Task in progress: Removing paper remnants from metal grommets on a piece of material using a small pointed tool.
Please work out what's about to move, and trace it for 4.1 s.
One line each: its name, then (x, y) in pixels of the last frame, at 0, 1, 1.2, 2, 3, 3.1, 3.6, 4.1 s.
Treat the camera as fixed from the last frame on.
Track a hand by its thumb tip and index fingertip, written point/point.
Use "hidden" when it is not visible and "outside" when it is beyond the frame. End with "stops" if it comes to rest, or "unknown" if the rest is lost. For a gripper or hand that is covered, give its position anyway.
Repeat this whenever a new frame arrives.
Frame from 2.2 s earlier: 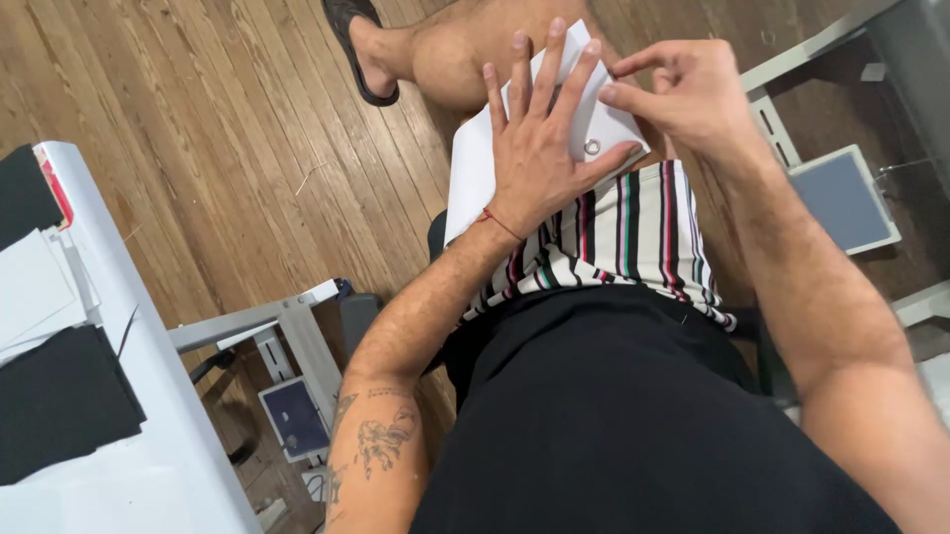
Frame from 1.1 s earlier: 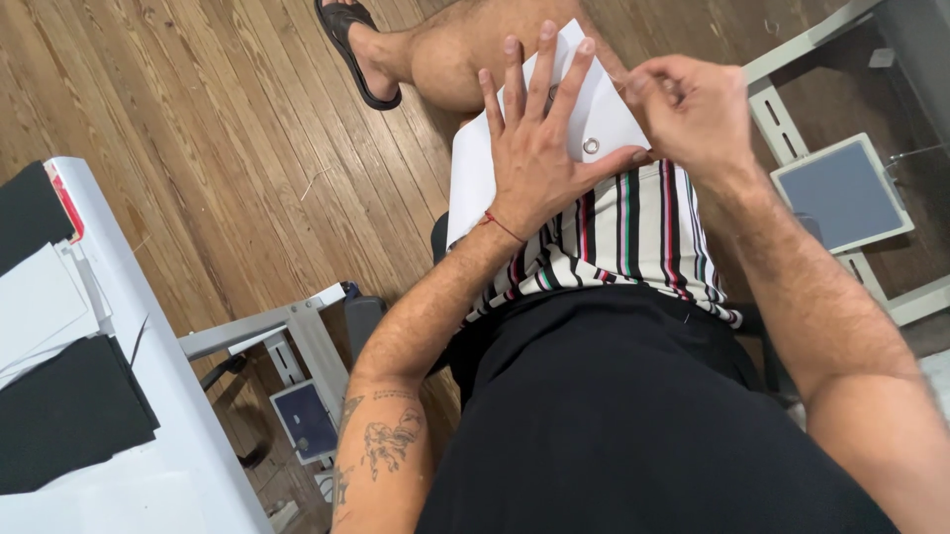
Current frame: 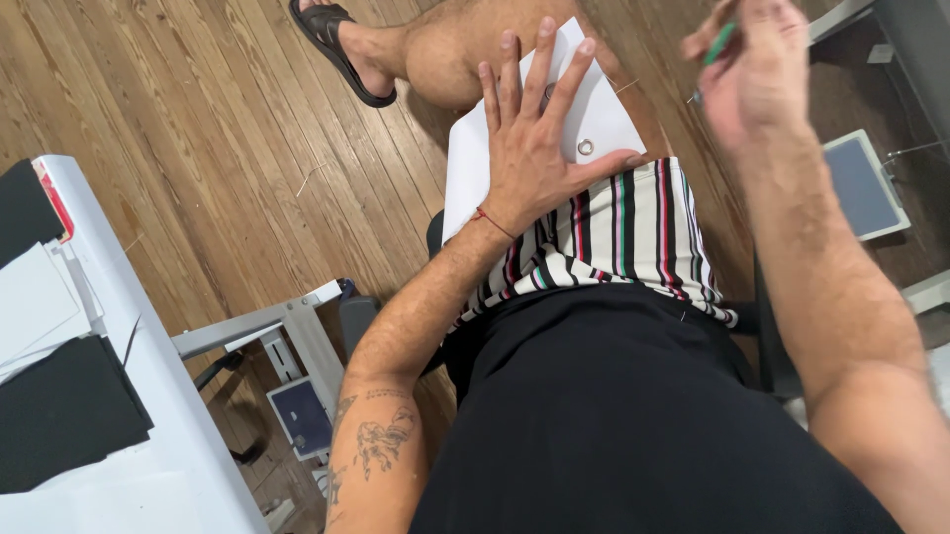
green-handled seam ripper: (718, 47) (638, 68) (644, 85) (646, 87) (651, 67) (644, 70) (636, 72) (680, 89)
right hand: outside/(732, 9) (663, 20)/(645, 52) (653, 26)/(645, 68) (667, 35)/(652, 69) (689, 28)/(664, 50) (682, 30)/(658, 54) (663, 28)/(643, 58) (620, 109)/(659, 81)

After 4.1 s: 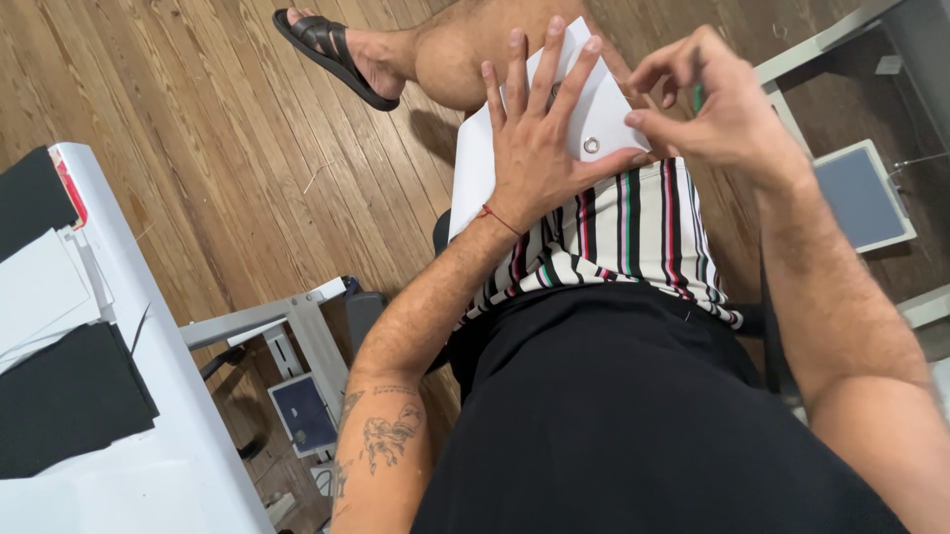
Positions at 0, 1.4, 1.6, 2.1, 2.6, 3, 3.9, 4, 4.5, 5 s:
white fabric piece with metal grommets: (545, 131) (556, 133) (557, 131) (562, 131) (565, 130) (568, 128) (563, 118) (551, 117) (586, 73) (699, 72)
green-handled seam ripper: (698, 98) hidden hidden hidden hidden hidden (772, 151) (767, 138) (801, 83) outside
left hand: (652, 161)/(591, 43) (658, 165)/(607, 46) (658, 161)/(610, 47) (665, 173)/(619, 47) (666, 185)/(623, 48) (667, 182)/(626, 46) (670, 168)/(642, 37) (659, 149)/(682, 79) outside outside
right hand: (636, 115)/(677, 89) (662, 82)/(676, 89) (640, 112)/(673, 114) (690, 74)/(709, 84) (674, 141)/(694, 149) (674, 144)/(705, 159) (734, 143)/(762, 151) (718, 132)/(755, 134) outside outside

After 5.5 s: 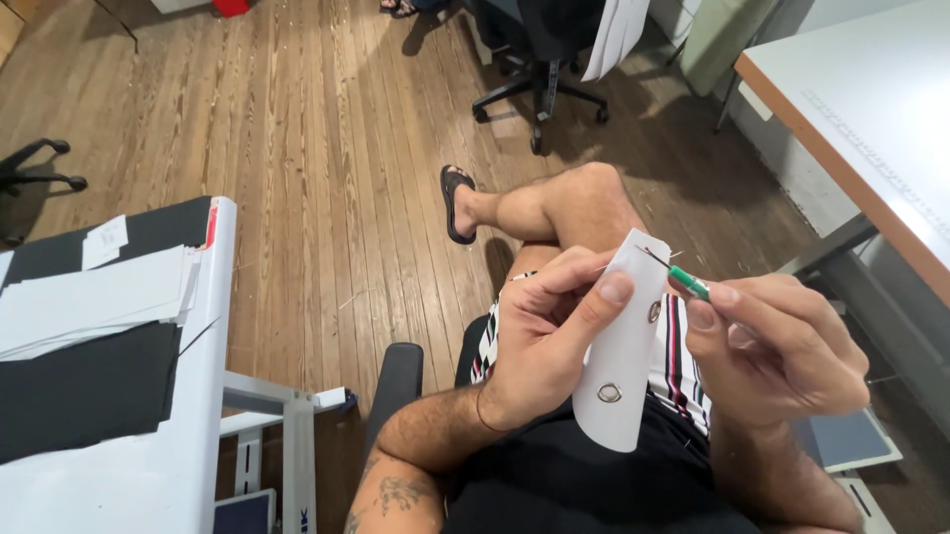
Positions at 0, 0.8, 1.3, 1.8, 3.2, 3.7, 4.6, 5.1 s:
green-handled seam ripper: (692, 283) (760, 248) (672, 239) (681, 242) (695, 306) (686, 294) (691, 224) (741, 217)
left hand: (622, 283)/(641, 254) (628, 298)/(645, 285) (638, 282)/(626, 250) (632, 255)/(634, 257) (625, 280)/(582, 252) (635, 291)/(587, 255) (639, 286)/(603, 250) (633, 300)/(610, 271)
right hand: (701, 297)/(721, 294) (773, 270)/(781, 268) (655, 276)/(657, 279) (668, 271)/(664, 272) (700, 324)/(715, 312) (694, 313)/(704, 293) (717, 233)/(703, 223) (748, 219)/(711, 202)

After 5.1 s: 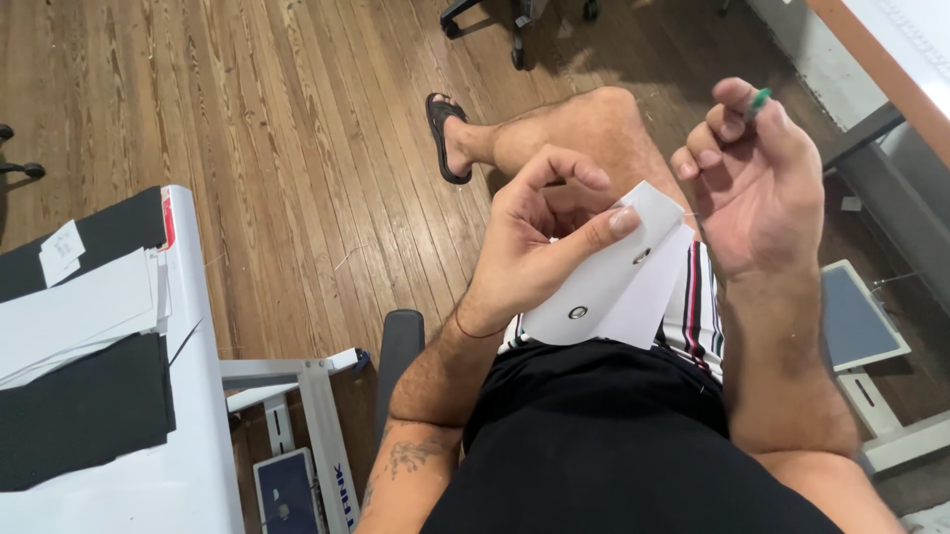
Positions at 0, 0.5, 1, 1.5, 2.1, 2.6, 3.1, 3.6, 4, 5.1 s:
white fabric piece with metal grommets: (616, 274) (625, 267) (620, 250) (628, 267) (625, 260) (627, 231) (630, 224) (637, 241) (634, 244) (639, 258)
green-handled seam ripper: (757, 104) (792, 186) (813, 181) (792, 209) (802, 209) (805, 147) (815, 148) (799, 180) (797, 194) (761, 247)
left hand: (630, 219)/(602, 189) (627, 198)/(612, 159) (521, 147)/(532, 142) (627, 185)/(631, 177) (543, 150)/(540, 154) (613, 208)/(604, 170) (596, 172)/(553, 114) (627, 182)/(622, 180) (586, 175)/(577, 175) (612, 199)/(598, 201)
right hand: (766, 105)/(720, 90) (647, 185)/(737, 211) (672, 171)/(750, 202) (652, 185)/(736, 226) (661, 192)/(741, 226) (661, 203)/(756, 187) (666, 172)/(757, 186) (645, 192)/(743, 212) (644, 203)/(739, 224) (630, 212)/(707, 259)

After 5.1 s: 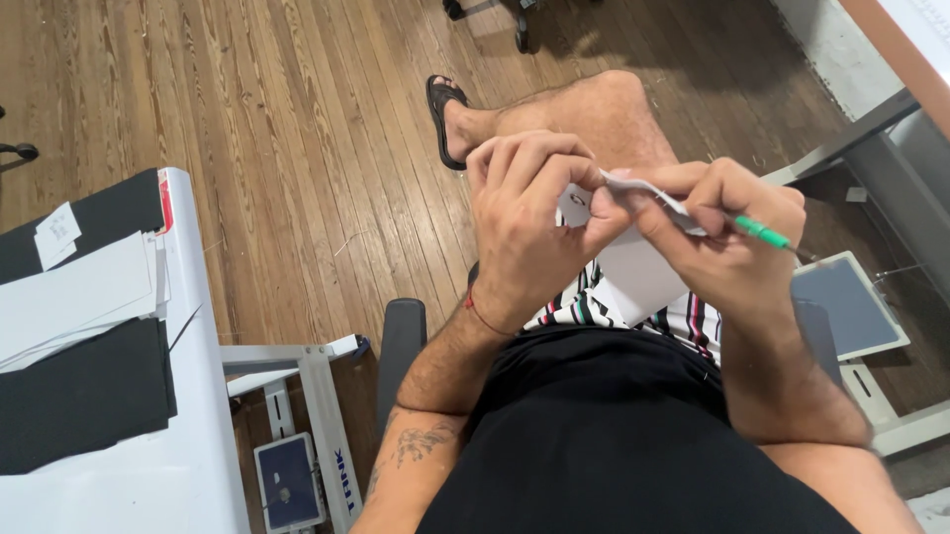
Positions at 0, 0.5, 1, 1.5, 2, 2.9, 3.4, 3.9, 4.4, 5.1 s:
white fabric piece with metal grommets: (635, 245) (636, 232) (626, 230) (614, 233) (628, 223) (623, 260) (633, 257) (636, 240) (624, 257) (633, 251)
green-handled seam ripper: (762, 231) (801, 229) (794, 273) (761, 281) (813, 214) (711, 231) (789, 159) (818, 165) (774, 229) (803, 198)
left hand: (606, 183)/(592, 186) (627, 178)/(618, 169) (621, 193)/(616, 188) (601, 199)/(596, 204) (559, 176)/(564, 193) (637, 199)/(625, 195) (621, 178)/(613, 174) (635, 172)/(625, 157) (620, 181)/(609, 185) (627, 174)/(622, 165)
right hand: (626, 196)/(706, 245) (662, 181)/(731, 237) (647, 213)/(723, 268) (625, 216)/(703, 276) (660, 183)/(732, 223) (640, 227)/(673, 240) (656, 191)/(716, 204) (651, 172)/(736, 189) (631, 205)/(701, 234) (644, 181)/(694, 220)

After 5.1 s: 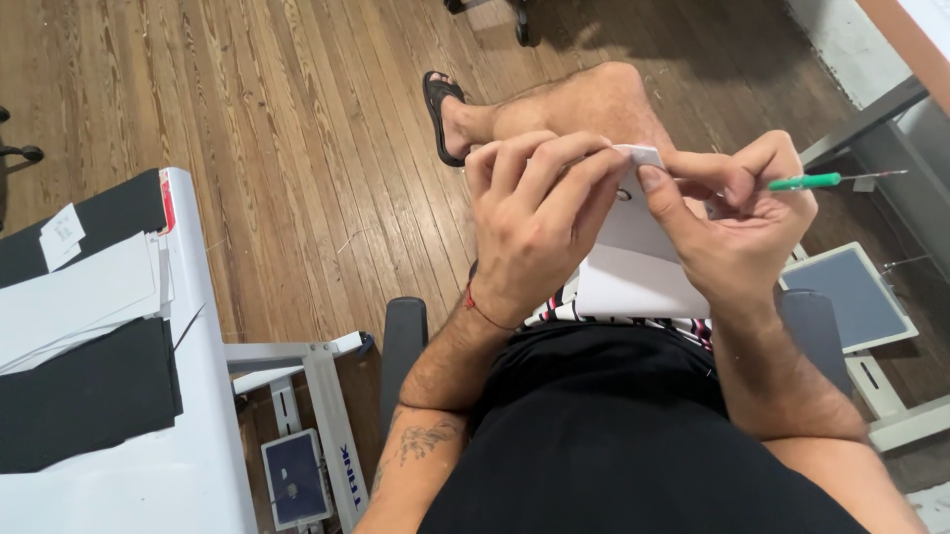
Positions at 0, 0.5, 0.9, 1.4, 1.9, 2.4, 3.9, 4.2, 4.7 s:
white fabric piece with metal grommets: (631, 240) (629, 233) (610, 229) (582, 230) (572, 226) (572, 224) (582, 227) (581, 229) (598, 236)
green-handled seam ripper: (803, 182) (822, 253) (850, 258) (763, 119) (680, 229) (685, 218) (691, 190) (789, 149) hidden
left hand: (624, 162)/(618, 153) (609, 171)/(614, 179) (607, 235)/(636, 232) (610, 221)/(612, 197) (588, 206)/(601, 187) (589, 207)/(601, 185) (612, 195)/(615, 179) (586, 190)/(609, 176) (637, 201)/(612, 187)
right hand: (642, 169)/(693, 208) (659, 197)/(738, 242) (677, 199)/(755, 244) (811, 146)/(797, 134) (678, 267)/(697, 248) (686, 256)/(708, 232) (689, 223)/(710, 195) (887, 129)/(803, 118) (651, 157)/(727, 189)

